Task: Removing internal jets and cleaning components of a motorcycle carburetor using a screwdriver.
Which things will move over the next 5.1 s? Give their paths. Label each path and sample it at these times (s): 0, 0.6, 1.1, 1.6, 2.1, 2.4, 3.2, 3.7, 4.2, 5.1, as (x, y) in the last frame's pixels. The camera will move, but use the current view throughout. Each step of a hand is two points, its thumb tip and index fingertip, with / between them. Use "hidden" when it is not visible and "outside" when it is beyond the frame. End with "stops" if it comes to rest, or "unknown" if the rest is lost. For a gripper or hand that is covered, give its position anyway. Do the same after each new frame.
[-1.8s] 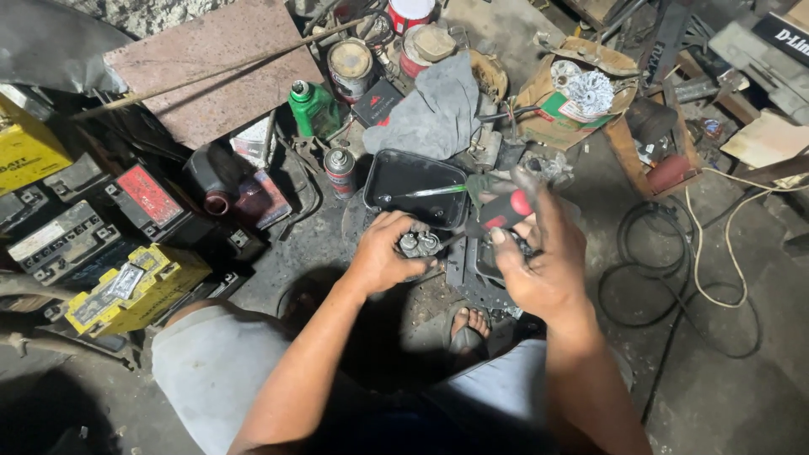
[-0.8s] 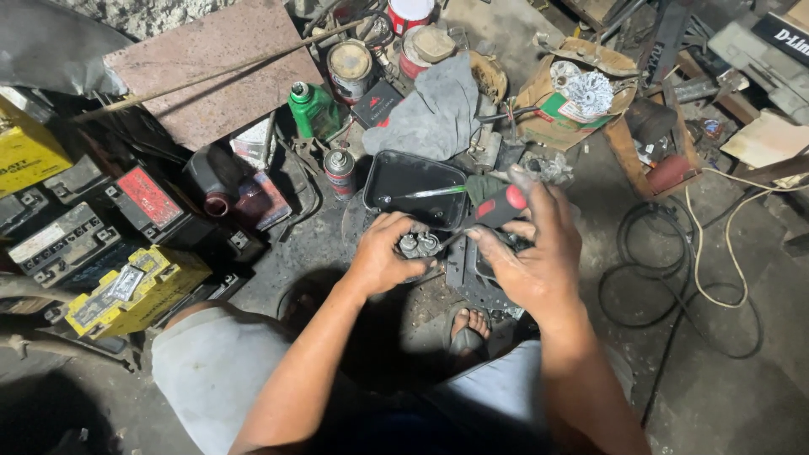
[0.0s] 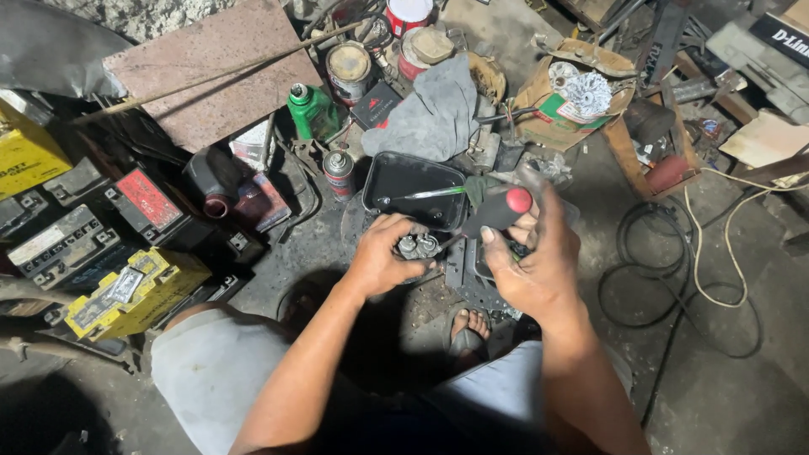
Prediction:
black and red screwdriver: (497, 212) (490, 208) (497, 210) (485, 198) (496, 203) (478, 209) (473, 218) (477, 229) (471, 234) (459, 249)
right hand: (483, 232)/(524, 171) (471, 231)/(482, 192) (477, 227)/(491, 194) (467, 218)/(476, 193) (472, 225)/(483, 195) (455, 233)/(465, 194) (444, 243)/(472, 200) (460, 246)/(502, 199) (439, 247)/(475, 200) (444, 258)/(445, 228)

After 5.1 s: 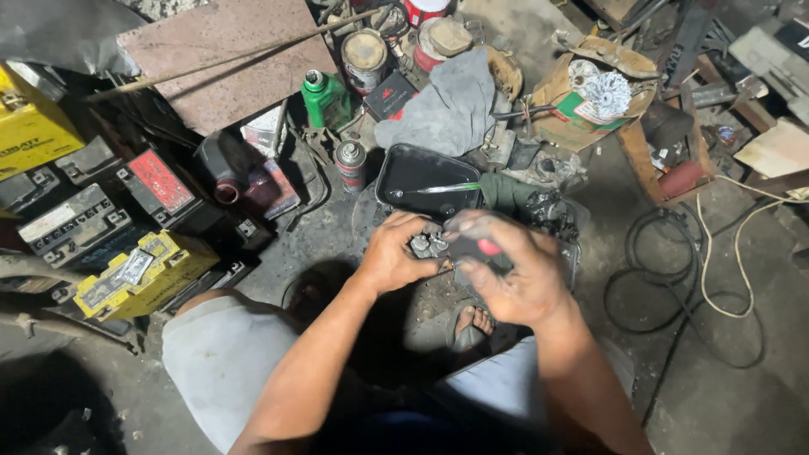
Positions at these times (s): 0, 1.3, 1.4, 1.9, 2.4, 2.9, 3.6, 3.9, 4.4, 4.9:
black and red screwdriver: (475, 249) (489, 231) (492, 230) (488, 230) (486, 234) (490, 226) (486, 231) stops
right hand: (459, 258)/(461, 227) (483, 250)/(505, 199) (482, 245)/(508, 195) (490, 243)/(498, 199) (471, 253)/(495, 197) (492, 241)/(505, 195) (482, 246)/(502, 198) (477, 248)/(507, 200) (498, 242)/(503, 205) (492, 247)/(501, 205)

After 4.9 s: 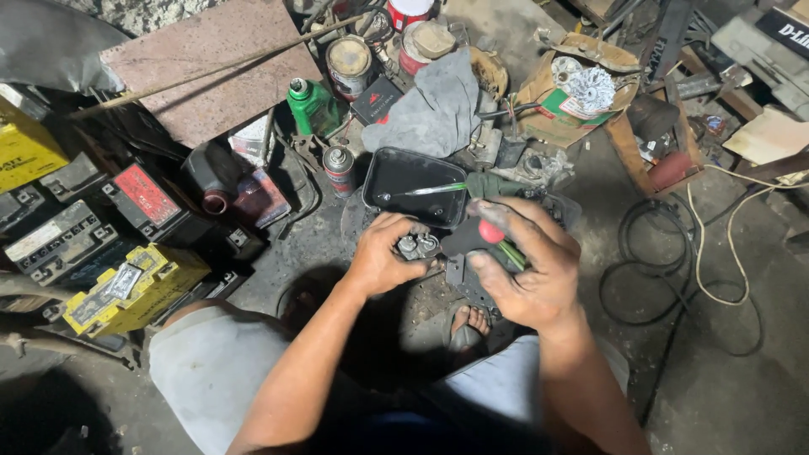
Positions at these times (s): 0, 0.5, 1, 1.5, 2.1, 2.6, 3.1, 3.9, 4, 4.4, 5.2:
right hand: (472, 248)/(479, 206) (458, 254)/(482, 201) (474, 243)/(485, 201) (470, 247)/(481, 205) (470, 243)/(491, 197) (480, 238)/(483, 200) (482, 239)/(495, 184) (472, 244)/(482, 196) (461, 248)/(483, 196) (456, 251)/(486, 190) (461, 248)/(487, 188)

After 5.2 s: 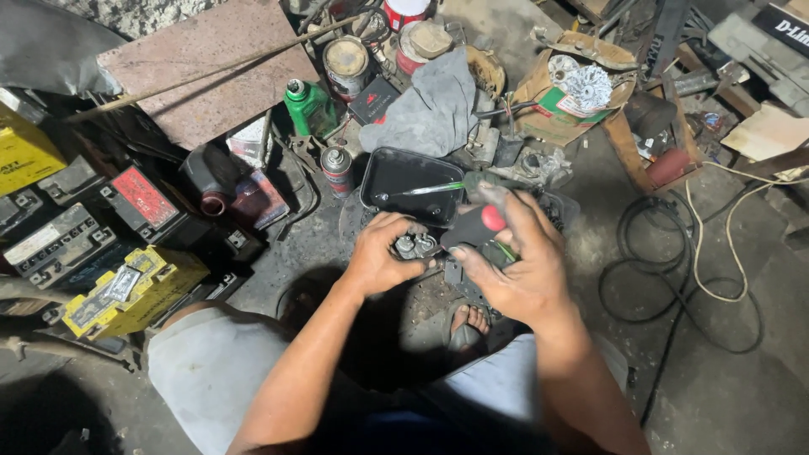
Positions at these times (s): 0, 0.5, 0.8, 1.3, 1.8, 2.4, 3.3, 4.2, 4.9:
right hand: (458, 246)/(484, 186) (468, 251)/(488, 185) (467, 248)/(488, 186) (467, 250)/(489, 186) (465, 247)/(492, 178) (448, 244)/(461, 201) (460, 252)/(482, 179) (477, 250)/(488, 188) (458, 238)/(485, 178)

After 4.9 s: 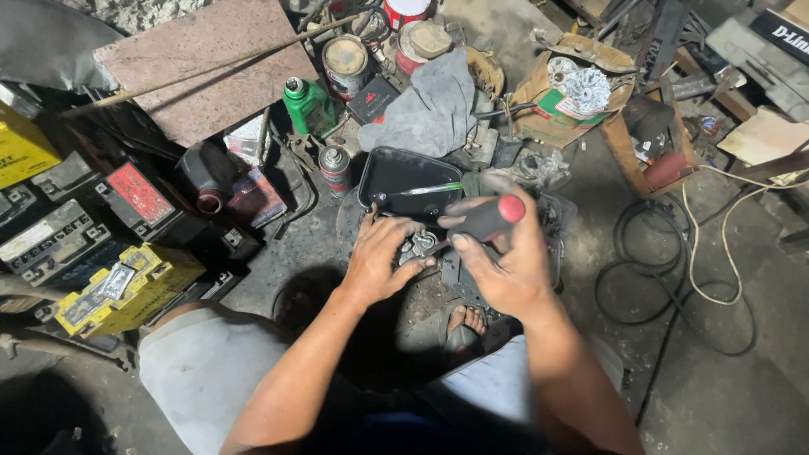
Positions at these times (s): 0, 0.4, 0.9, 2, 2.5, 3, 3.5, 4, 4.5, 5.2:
black and red screwdriver: (487, 220) (495, 207) (454, 210) (440, 220) (433, 228) (467, 215) (481, 214) (499, 228) (492, 233) (502, 214)
left hand: (430, 263)/(419, 230) (430, 260)/(422, 228) (429, 262)/(422, 230) (428, 254)/(425, 240) (427, 256)/(422, 246) (426, 255)/(422, 244) stops
right hand: (458, 240)/(485, 179) (454, 227)/(454, 206) (445, 241)/(453, 233) (443, 250)/(448, 242) (435, 255)/(449, 246) (461, 246)/(472, 241) (477, 246)/(490, 240) (498, 260)/(510, 254) (495, 256)/(503, 251) (499, 241)/(510, 239)

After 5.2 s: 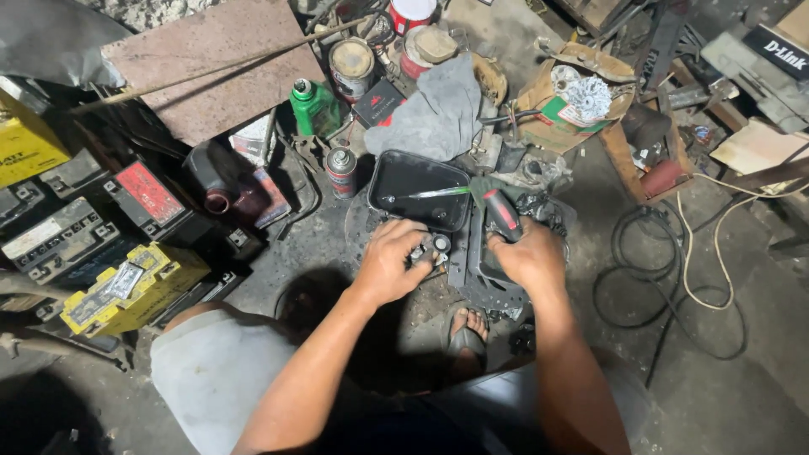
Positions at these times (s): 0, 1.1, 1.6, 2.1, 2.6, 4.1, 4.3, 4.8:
black and red screwdriver: (503, 216) (508, 221) (491, 226) (459, 235) (454, 241) (473, 219) (465, 231) (510, 212)
left hand: (430, 262)/(430, 242) (432, 257)/(431, 241) (431, 259)/(431, 242) (432, 258)/(432, 244) (429, 260)/(429, 245) (432, 240)/(426, 240) stops
right hand: (500, 242)/(511, 241) (510, 249)/(518, 242) (495, 249)/(502, 238) (443, 260)/(451, 237) (460, 245)/(457, 236) (452, 237)/(453, 232) (455, 261)/(454, 248) (501, 231)/(509, 233)

